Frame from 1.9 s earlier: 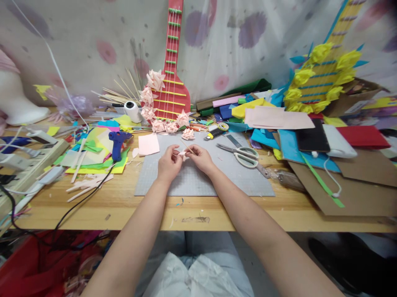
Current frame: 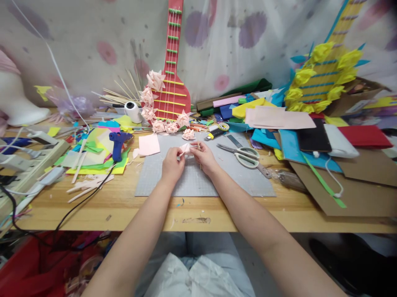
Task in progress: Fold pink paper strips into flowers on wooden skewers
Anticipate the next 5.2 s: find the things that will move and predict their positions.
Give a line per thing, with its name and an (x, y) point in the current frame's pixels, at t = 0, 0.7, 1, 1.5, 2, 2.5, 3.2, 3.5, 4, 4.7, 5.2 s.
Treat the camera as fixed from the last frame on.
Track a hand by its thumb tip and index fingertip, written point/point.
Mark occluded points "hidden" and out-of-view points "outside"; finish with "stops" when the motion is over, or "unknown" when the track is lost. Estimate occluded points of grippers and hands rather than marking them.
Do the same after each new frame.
pink paper flower: (185, 149) (185, 151) (185, 152) (184, 149) (184, 146) (180, 148) (175, 145) (181, 145) (184, 145) (180, 148) (177, 148)
wooden skewer: (182, 153) (181, 156) (179, 156) (176, 154) (190, 150) (172, 151) (170, 159) (174, 154) (178, 152) (185, 155) hidden
left hand: (183, 156)/(183, 155) (180, 157)/(181, 157) (181, 156)/(180, 156) (181, 152)/(176, 151) (183, 149)/(178, 151) (177, 149)/(176, 149) (174, 147)/(174, 146) (178, 149)/(176, 146) (181, 151)/(179, 146) (179, 148)/(177, 147) (178, 149)/(175, 148)
right hand: (189, 148)/(192, 145) (191, 148)/(195, 145) (193, 144)/(196, 144) (191, 150)/(193, 149) (195, 150)/(192, 150) (193, 154)/(188, 153) (176, 158)/(175, 159) (181, 154)/(179, 155) (186, 151)/(184, 151) (183, 155)/(180, 150) (183, 156)/(181, 153)

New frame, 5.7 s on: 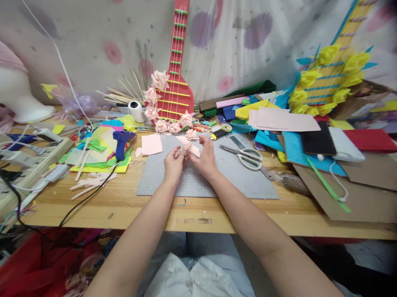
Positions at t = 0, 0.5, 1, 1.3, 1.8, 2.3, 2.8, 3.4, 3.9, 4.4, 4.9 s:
pink paper flower: (188, 147) (183, 146) (177, 149) (174, 149) (174, 149) (175, 147) (175, 145) (175, 148) (178, 150) stops
left hand: (186, 150)/(182, 146) (181, 149)/(178, 145) (179, 148)/(177, 148) (176, 145)/(174, 147) (174, 145)/(172, 148) (177, 148)/(172, 147) (177, 147)/(168, 148) (176, 150)/(171, 148) (177, 150)/(174, 148) (176, 151)/(175, 150) (176, 150)/(174, 151)
right hand: (188, 151)/(199, 136) (185, 152)/(198, 131) (184, 155)/(192, 140) (183, 160)/(189, 151) (185, 157)/(191, 159) (187, 154)/(192, 159) stops

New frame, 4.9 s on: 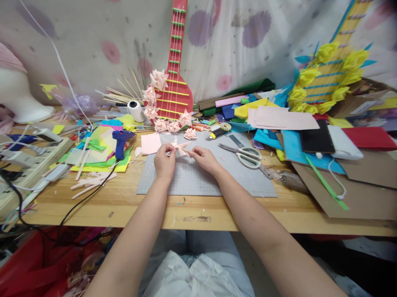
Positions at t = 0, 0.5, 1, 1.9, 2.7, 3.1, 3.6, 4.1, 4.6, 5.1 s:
pink paper flower: (179, 148) (177, 148) (175, 147) (177, 145) (179, 147) (180, 147) (184, 147) (187, 147) (185, 148) (183, 146)
wooden skewer: (187, 153) (186, 154) (184, 155) (185, 156) (186, 158) (186, 159) (195, 167) stops
left hand: (175, 149)/(173, 150) (175, 150)/(172, 149) (174, 150)/(165, 147) (176, 148)/(174, 146) (176, 148)/(175, 147) (177, 148)/(176, 147) (182, 150)/(181, 148) (185, 150)/(183, 148) (185, 150)/(184, 148) (188, 151)/(186, 148)
right hand: (189, 153)/(191, 158) (188, 154)/(191, 160) (185, 158)/(188, 161) (186, 160)/(189, 161) (184, 159)/(191, 162) (182, 163)/(190, 163) (189, 151)/(193, 148) (190, 151)/(192, 150) (192, 142)/(193, 141) (186, 146)/(186, 146)

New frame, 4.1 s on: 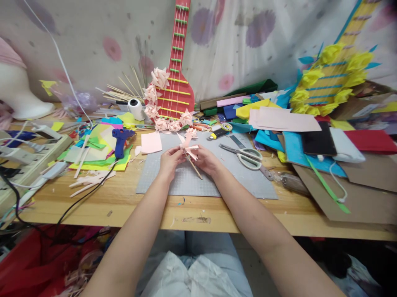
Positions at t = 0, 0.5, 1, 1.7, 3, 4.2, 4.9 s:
pink paper flower: (187, 147) (186, 148) (184, 146) (187, 150) (175, 145) stops
wooden skewer: (195, 168) (194, 167) (195, 167) (195, 168) (186, 152) (181, 155) (179, 156)
left hand: (185, 150)/(184, 147) (186, 150)/(184, 148) (188, 151)/(186, 148) (187, 150)/(186, 148) (174, 150)/(170, 147) (170, 150)/(169, 149) (171, 149)/(169, 150)
right hand: (190, 151)/(192, 149) (193, 142)/(194, 140) (187, 146)/(187, 145) (189, 143)/(191, 144) (187, 158)/(192, 159) (184, 161)/(187, 164) (180, 164)/(184, 165)

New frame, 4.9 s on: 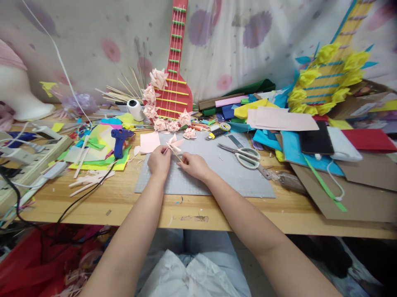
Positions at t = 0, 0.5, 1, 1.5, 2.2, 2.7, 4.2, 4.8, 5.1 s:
pink paper flower: (173, 146) (172, 144) (173, 145) (174, 147) (187, 148) (185, 152) (187, 148) stops
wooden skewer: (177, 156) (180, 155) (178, 155) (202, 143) (192, 148) (184, 151) stops
left hand: (169, 148)/(168, 150) (168, 148)/(168, 148) (167, 147)/(167, 149) (166, 149)/(168, 146) (190, 157)/(185, 146) (183, 155)/(182, 146) (184, 158)/(188, 147) (182, 156)/(187, 150) (183, 155)/(187, 149)
right hand: (178, 164)/(182, 164) (180, 162)/(184, 160) (181, 164)/(186, 165) (199, 148)/(197, 149) (191, 154)/(193, 155) (188, 153)/(189, 154) (189, 154)/(187, 148) stops

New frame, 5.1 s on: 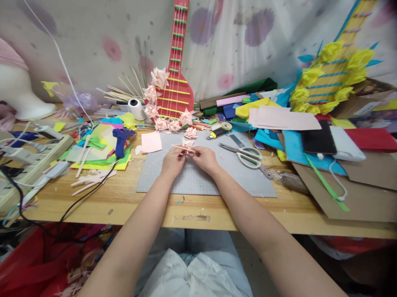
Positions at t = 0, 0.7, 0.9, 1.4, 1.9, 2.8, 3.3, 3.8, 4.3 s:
pink paper flower: (187, 146) (188, 146) (188, 146) (188, 146) (189, 147) (186, 152) (187, 153) (186, 155) (191, 152)
wooden skewer: (184, 148) (185, 147) (186, 148) (185, 148) (185, 148) (192, 149) (191, 144) (180, 151) (182, 150)
left hand: (184, 155)/(188, 149) (185, 156)/(190, 149) (185, 157)/(191, 150) (186, 156)/(190, 150) (185, 155)/(189, 150) (182, 152)/(182, 150) (181, 157)/(185, 156) (183, 149)/(181, 153) (184, 153)/(179, 151)
right hand: (190, 154)/(187, 150) (191, 154)/(188, 151) (192, 154)/(188, 150) (192, 154)/(188, 151) (191, 155)/(188, 152) (189, 155)/(187, 154) (191, 152)/(189, 152) (187, 156)/(184, 156) (197, 151)/(196, 146)

